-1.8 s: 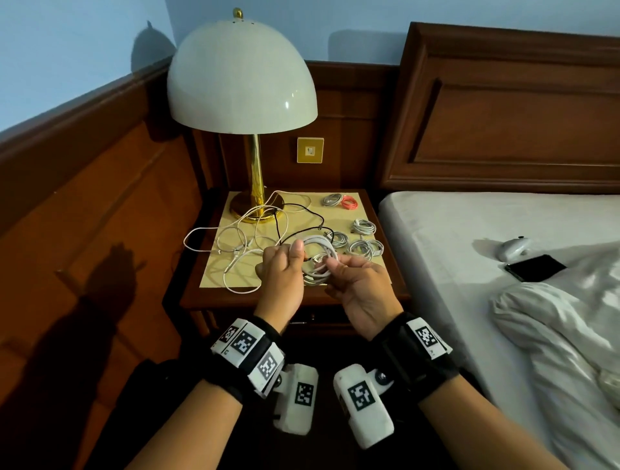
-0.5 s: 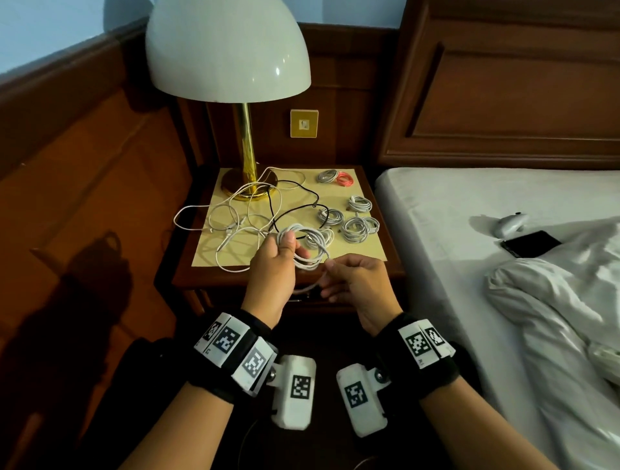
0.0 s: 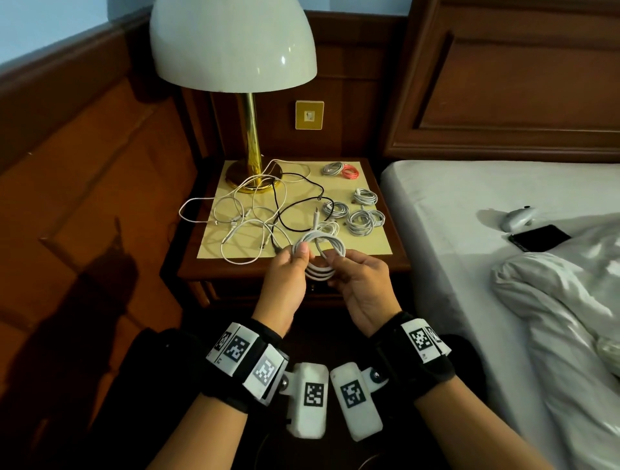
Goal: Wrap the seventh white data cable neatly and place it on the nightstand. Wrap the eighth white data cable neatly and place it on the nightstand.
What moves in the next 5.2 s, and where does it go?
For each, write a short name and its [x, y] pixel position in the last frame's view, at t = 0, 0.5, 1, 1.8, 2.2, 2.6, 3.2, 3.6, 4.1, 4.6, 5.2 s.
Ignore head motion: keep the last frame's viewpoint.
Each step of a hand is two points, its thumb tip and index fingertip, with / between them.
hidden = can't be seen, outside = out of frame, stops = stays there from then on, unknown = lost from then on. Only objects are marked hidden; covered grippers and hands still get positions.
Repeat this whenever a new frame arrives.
white data cable: [319, 255] [315, 269] [329, 283] [360, 261] [367, 239] [368, 248] stops
white data cable: [240, 233] [240, 233] [240, 233] [240, 233] [240, 233] [240, 230] [252, 162] [254, 139] [207, 99] [215, 130] [298, 264]
left hand: [304, 240]/[314, 256] [302, 256]/[316, 255] [319, 270]/[327, 276] [264, 243]/[268, 242] [234, 232]/[232, 221] [240, 231]/[242, 237] [246, 103]/[259, 109] [207, 59]/[232, 68] [84, 63]/[106, 56] [130, 57]/[156, 58] [296, 233]/[298, 248]
right hand: [325, 258]/[323, 254] [317, 274]/[305, 272] [322, 304]/[330, 301] [361, 260]/[373, 259] [374, 244]/[378, 241] [381, 249]/[382, 253] [264, 158]/[276, 105] [270, 158]/[269, 167] [290, 132]/[279, 128] [293, 140]/[293, 156] [322, 242]/[334, 260]

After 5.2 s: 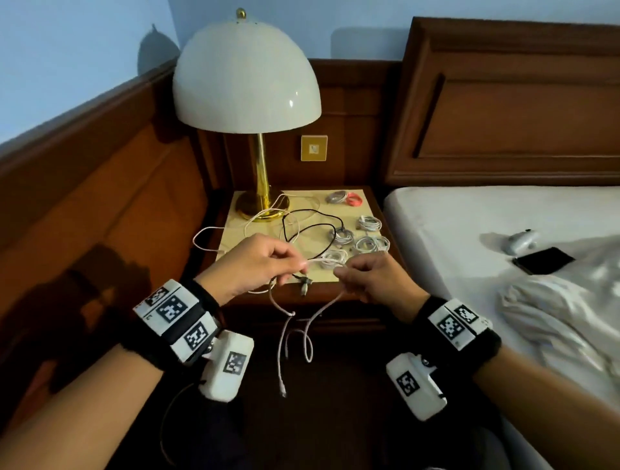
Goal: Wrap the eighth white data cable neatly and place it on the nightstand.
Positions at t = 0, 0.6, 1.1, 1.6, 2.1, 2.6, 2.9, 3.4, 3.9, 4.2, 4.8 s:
white data cable: [308, 291] [352, 300] [342, 296] [316, 317] [318, 323] [307, 319] [298, 302] [317, 339] [320, 346] [292, 320] [309, 337]
left hand: [309, 262]/[310, 276] [295, 272]/[300, 287] [255, 287]/[244, 311] [253, 292]/[266, 303] [292, 314]/[311, 329] [277, 298]/[292, 313] [264, 287]/[269, 300] [307, 313]/[322, 334] [305, 323]/[304, 339] [268, 303]/[273, 319] [298, 315]/[314, 329]
right hand: [332, 269]/[344, 287] [348, 327]/[347, 321] [387, 297]/[400, 296] [341, 347]/[346, 353] [344, 301]/[343, 320] [341, 331]/[347, 335] [343, 338]/[355, 344] [322, 332]/[327, 341] [338, 337]/[351, 338] [350, 351]/[358, 352] [318, 349]/[321, 361]

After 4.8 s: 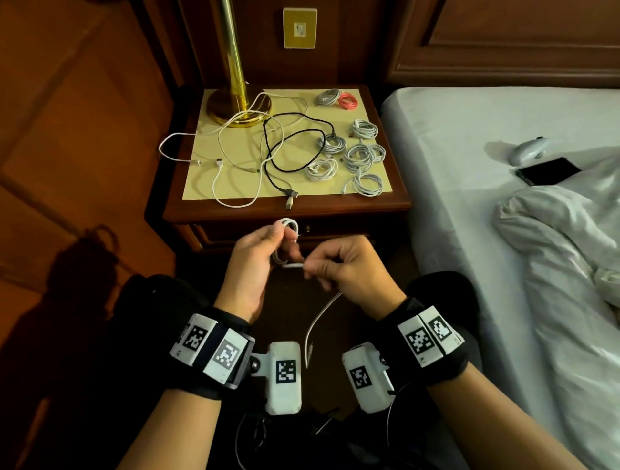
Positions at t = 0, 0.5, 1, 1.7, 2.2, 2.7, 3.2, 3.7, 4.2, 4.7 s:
white data cable: [292, 247] [311, 270] [275, 225] [307, 276] [314, 272] [320, 278] [317, 271] [318, 266] [321, 266] [307, 243]
left hand: [279, 225]/[297, 239] [303, 248]/[318, 263] [251, 210]/[263, 218] [301, 254]/[315, 274] [308, 242]/[302, 269] [312, 266]/[321, 272] [303, 259]/[310, 274] [306, 256]/[313, 255] [309, 250]/[322, 264] [288, 234]/[302, 241]
right hand: [302, 260]/[304, 272] [313, 247]/[334, 247] [333, 258]/[336, 265] [313, 259]/[329, 255] [319, 262]/[319, 281] [329, 263]/[330, 282] [342, 265]/[340, 259] [328, 261]/[320, 264] [332, 264]/[331, 279] [325, 261]/[323, 255]

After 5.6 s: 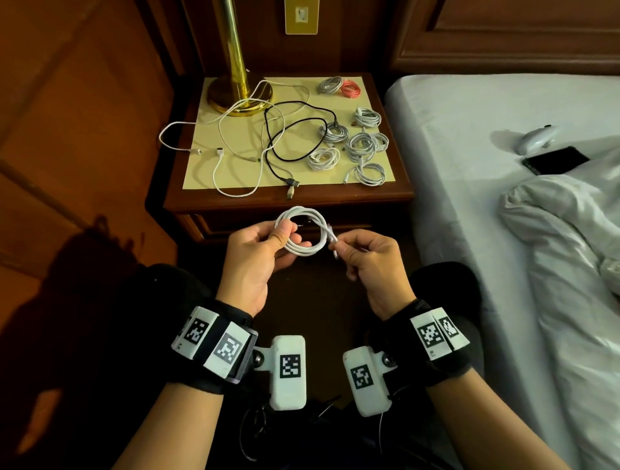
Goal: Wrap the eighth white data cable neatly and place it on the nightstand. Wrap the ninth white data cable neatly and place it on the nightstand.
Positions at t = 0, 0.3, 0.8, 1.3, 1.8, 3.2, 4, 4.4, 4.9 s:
white data cable: [303, 231] [316, 235] [313, 238] [318, 240] [320, 240] hidden hidden [350, 166] [350, 166]
white data cable: [231, 135] [231, 135] [231, 135] [231, 135] [231, 135] [229, 69] [222, 102] [304, 178] [298, 230]
left hand: [287, 220]/[294, 224] [303, 229]/[310, 232] [298, 231]/[308, 235] [298, 219]/[306, 246] [288, 216]/[300, 220] [219, 76]/[237, 80] [176, 100]/[194, 129] [208, 150]/[207, 175] [281, 174]/[298, 182]
right hand: [337, 244]/[331, 247] [335, 245]/[321, 249] [320, 249]/[314, 250] [332, 237]/[322, 249] [336, 235]/[327, 244] [314, 132]/[324, 107] [268, 152]/[275, 153] [372, 203]/[383, 206] [312, 233]/[316, 249]

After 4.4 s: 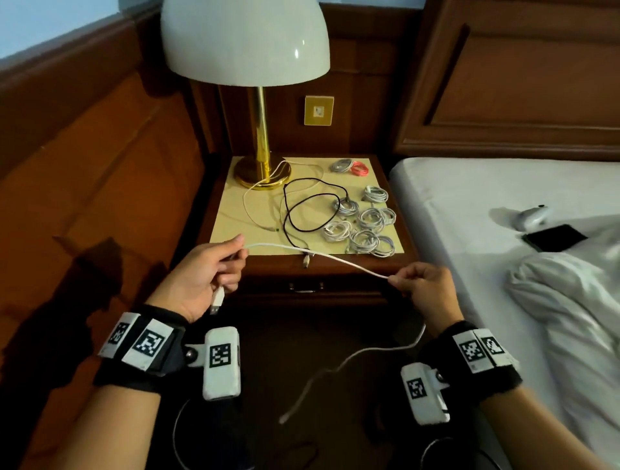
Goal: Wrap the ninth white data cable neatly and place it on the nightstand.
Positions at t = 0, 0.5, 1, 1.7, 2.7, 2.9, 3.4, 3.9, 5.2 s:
white data cable: [325, 256] [319, 305] [334, 304] [309, 291] [292, 287] [291, 289] [326, 323] [293, 298] [327, 333]
left hand: [244, 233]/[241, 254] [305, 253]/[321, 261] [318, 271]/[322, 303] [293, 262]/[308, 278] [270, 273]/[266, 288] [271, 267]/[271, 288] [321, 293]/[329, 323] [269, 277]/[265, 298] [320, 301]/[307, 328]
right hand: [386, 278]/[397, 282] [333, 310]/[337, 326] [368, 269]/[365, 288] [318, 322]/[322, 333] [349, 315]/[350, 324] [323, 333]/[328, 343] [327, 308]/[341, 308] [349, 317]/[350, 322] [339, 319]/[336, 317]

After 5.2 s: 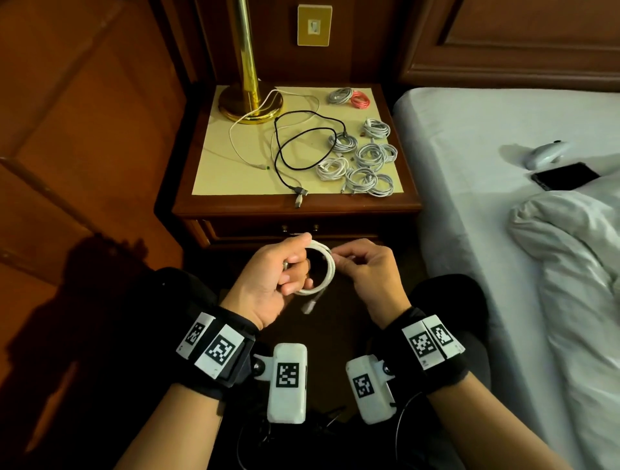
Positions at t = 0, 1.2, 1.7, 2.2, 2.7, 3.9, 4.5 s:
white data cable: [316, 268] [309, 262] [308, 255] [327, 266] [326, 266] [317, 262] [324, 250]
left hand: [308, 235]/[293, 261] [288, 228]/[295, 263] [288, 221]/[293, 254] [312, 244]/[320, 270] [307, 242]/[311, 269] [306, 245]/[319, 246] [317, 234]/[317, 253]
right hand: [330, 255]/[327, 253] [327, 272]/[321, 267] [329, 271]/[323, 279] [342, 251]/[326, 270] [328, 269]/[318, 270] [331, 253]/[331, 266] [341, 237]/[337, 248]

